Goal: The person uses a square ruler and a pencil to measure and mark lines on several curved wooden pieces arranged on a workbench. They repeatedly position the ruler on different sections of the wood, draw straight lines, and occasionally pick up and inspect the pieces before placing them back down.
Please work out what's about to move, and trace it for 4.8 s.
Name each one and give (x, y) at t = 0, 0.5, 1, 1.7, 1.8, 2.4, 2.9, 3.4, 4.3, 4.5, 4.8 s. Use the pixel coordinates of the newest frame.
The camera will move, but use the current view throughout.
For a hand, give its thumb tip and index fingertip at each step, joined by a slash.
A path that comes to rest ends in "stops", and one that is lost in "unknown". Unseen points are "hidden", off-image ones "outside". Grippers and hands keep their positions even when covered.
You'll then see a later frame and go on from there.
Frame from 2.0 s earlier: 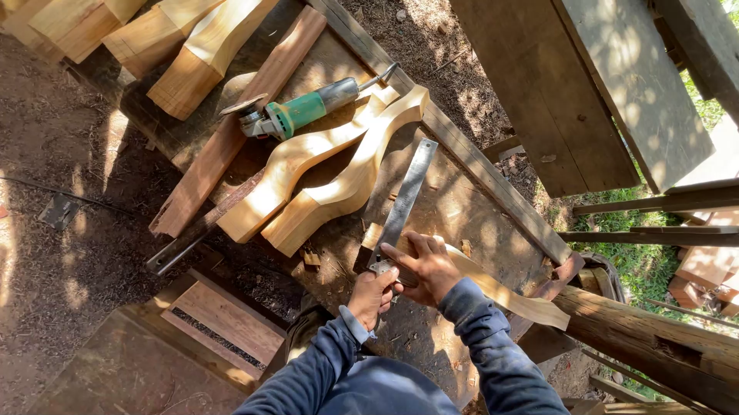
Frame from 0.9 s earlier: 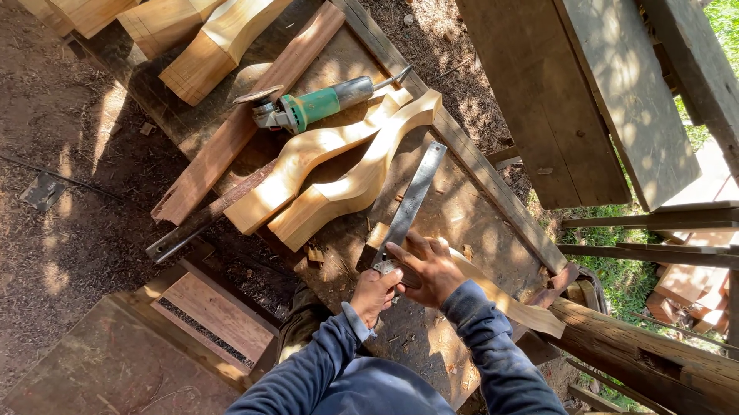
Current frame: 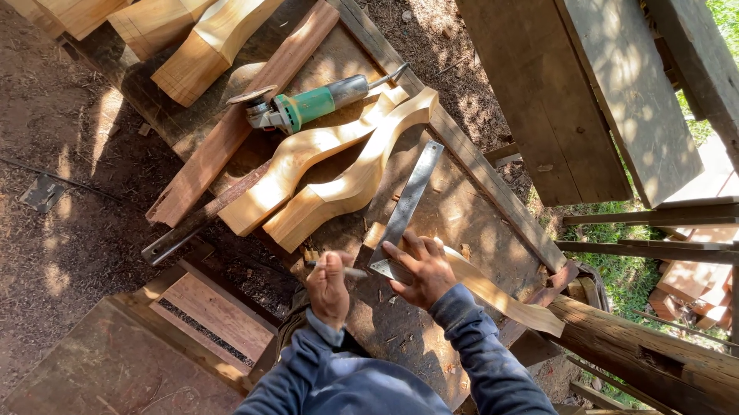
metal try square: (406, 207) (407, 207) (403, 207) (401, 207) (400, 207) (399, 207) (398, 207) (399, 204) (400, 203) (392, 202) (351, 207)
pencil: (344, 270) (361, 249) (358, 251) (352, 257) (352, 258) (353, 259) (356, 258) (336, 252) (350, 253) (353, 253) hidden
curved wooden leg: (466, 273) (466, 274) (464, 273) (461, 275) (461, 275) (459, 275) (458, 274) (460, 273) (464, 275) (463, 273) (467, 255)
left hand: (333, 256)/(349, 263) (372, 247)/(372, 235) (360, 259)/(354, 259) (370, 263)/(373, 277) (370, 264)/(372, 277) (370, 265)/(374, 274) (371, 263)/(375, 275) (344, 240)/(354, 243) (352, 256)/(347, 254) (367, 261)/(368, 263) (325, 257)/(329, 256)
right hand: (390, 284)/(385, 245) (390, 285)/(385, 245) (390, 287)/(382, 247) (385, 284)/(379, 244) (386, 283)/(378, 244) (386, 286)/(376, 245) (385, 284)/(376, 245) (384, 281)/(378, 242) (387, 283)/(378, 243) (377, 289)/(376, 240) (446, 271)/(471, 233)

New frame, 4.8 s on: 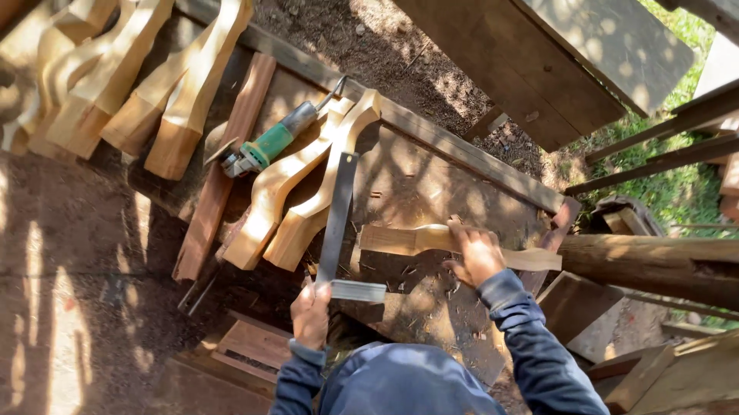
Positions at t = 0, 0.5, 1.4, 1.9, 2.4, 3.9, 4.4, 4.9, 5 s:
metal try square: (334, 236) (354, 226) (350, 249) (350, 249) (341, 230) (391, 333) (433, 272) (441, 255) (434, 254)
pencil: hidden hidden (178, 250) hidden hidden hidden (243, 277) (396, 257) (393, 253)
curved wooden leg: (456, 242) (483, 241) (259, 140) (405, 229) (441, 319) (458, 322) (451, 325) (450, 311) (442, 309)
left hand: (326, 288)/(331, 285) (343, 267)/(323, 261) (200, 238)/(216, 237) (296, 264)/(303, 267) (325, 291)/(341, 263) (348, 284)/(334, 265) (268, 268)/(268, 260) (403, 263)/(397, 255) (400, 258)/(393, 256)
right hand: (443, 263)/(452, 221) (481, 252)/(478, 227) (391, 274)/(393, 242) (369, 255)/(336, 230) (397, 307)/(408, 266) (395, 333)/(414, 286) (461, 287)/(465, 276) (440, 271)/(451, 258) (429, 271)/(443, 266)

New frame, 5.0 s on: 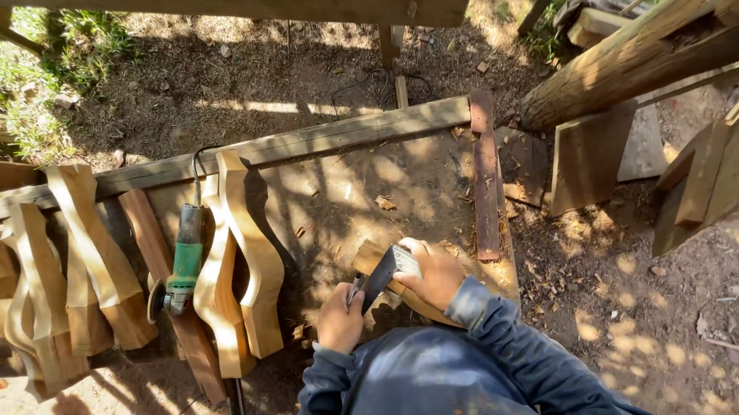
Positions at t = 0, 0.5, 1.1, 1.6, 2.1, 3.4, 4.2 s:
metal try square: (380, 274) (370, 259) (364, 255) (359, 249) (359, 245) (358, 247) (355, 234)
pencil: (352, 292) (346, 284) (351, 291) (348, 287) (351, 282) (323, 274) (338, 265)
curved wooden leg: (433, 303) (452, 283) (434, 271) (424, 266) (411, 267) stops
left hand: (360, 292)/(356, 292) (359, 286)/(354, 290) (362, 288)/(359, 292) (358, 285)/(355, 290) (358, 282)/(354, 286) (333, 263)/(340, 259) (351, 253)/(352, 243)
right hand: (397, 279)/(412, 256) (387, 285)/(380, 247) (385, 281)/(370, 240) (379, 276)/(378, 235) (373, 274)/(380, 237) (384, 279)/(379, 247) (383, 277)/(377, 245)

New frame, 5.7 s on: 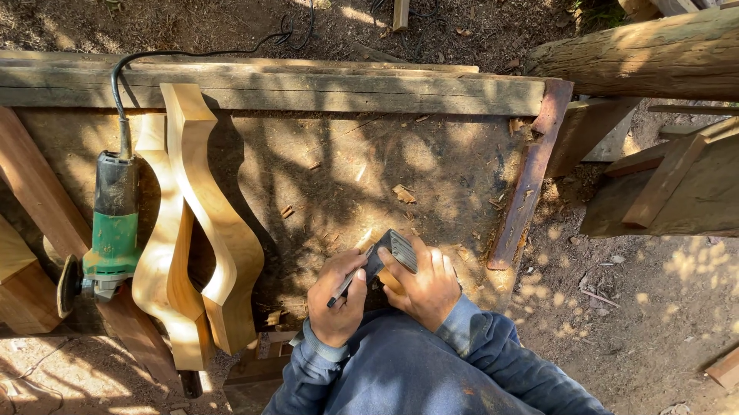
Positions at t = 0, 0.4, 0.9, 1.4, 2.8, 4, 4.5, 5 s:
metal try square: (379, 256) (378, 255) (378, 255) (369, 265) (276, 296) stops
pencil: (342, 288) (341, 289) (339, 289) (333, 292) hidden outside (87, 298) (175, 303)
curved wooden leg: (425, 296) (425, 297) (426, 298) (429, 307) (468, 408) outside outside outside
left hand: (361, 271)/(359, 258) (361, 271)/(360, 258) (360, 271)/(360, 259) (348, 289)/(343, 278) outside (67, 280)/outside (127, 356)/(121, 358) (235, 309)/(195, 314)
right hand: (386, 291)/(380, 251) (384, 292)/(379, 252) (386, 292)/(379, 252) (387, 291)/(381, 250) (416, 371)/(398, 366) (376, 336)/(378, 318) (352, 333)/(345, 317) (319, 321)/(311, 306)

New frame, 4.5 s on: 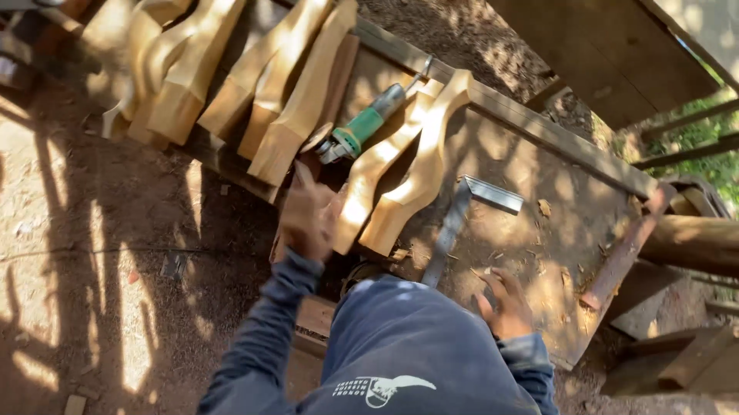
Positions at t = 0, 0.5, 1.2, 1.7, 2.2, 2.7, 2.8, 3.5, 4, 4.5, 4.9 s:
metal try square: (454, 219) (454, 219) (454, 219) (454, 219) (426, 208) (417, 201) (425, 203) (431, 181) (439, 276) (525, 321) (517, 304)
pencil: (331, 158) (384, 192) (382, 186) (383, 210) (384, 233) (380, 216) (382, 212) (393, 182) (421, 224) (454, 276) (443, 272)
curved wooden leg: (424, 171) (421, 168) (430, 152) (503, 273) (501, 304) (500, 301) (502, 306) (506, 299) (580, 323) (536, 314) (541, 309)
left hand: (334, 208)/(323, 209) (410, 225)/(397, 204) (403, 218)/(399, 203) (462, 271)/(470, 267) (417, 262)/(401, 247) (412, 238)/(399, 225) (403, 231)/(393, 225) (425, 212)/(409, 195) (496, 304)/(500, 301) (476, 316)/(467, 284) (459, 295)/(461, 268)
right hand: (478, 298)/(484, 275) (463, 268)/(471, 246) (457, 267)/(463, 243) (474, 289)/(481, 250) (473, 297)/(504, 262) (474, 298)/(502, 259) (476, 299)/(499, 264) (488, 314)/(510, 274) (556, 330)/(590, 302) (555, 334)/(556, 335) (549, 311)/(551, 316)

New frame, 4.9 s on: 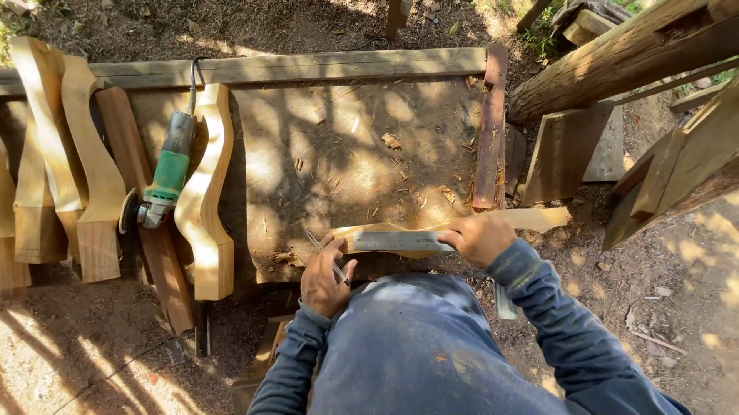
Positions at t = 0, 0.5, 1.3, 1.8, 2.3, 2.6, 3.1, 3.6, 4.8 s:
metal try square: (416, 241) (395, 244) (388, 243) (386, 242) (384, 245) (384, 245) (386, 245) stops
pencil: (324, 255) (322, 259) (326, 263) (324, 263) (320, 278) (323, 280) (321, 271) (319, 250) (324, 249)
left hand: (354, 264)/(339, 241) (344, 258)/(335, 255) (347, 259)/(339, 258) (354, 262)/(339, 263) (328, 263)/(324, 257) (333, 261)/(329, 255) (331, 255)/(329, 246) (343, 238)/(340, 238) (347, 240)/(343, 241)
right hand: (436, 235)/(449, 235) (418, 237)/(418, 232) (398, 241)/(404, 239) (397, 240)/(402, 238) (398, 239)/(405, 235) (398, 240)/(406, 236) (401, 241)/(408, 238) stops

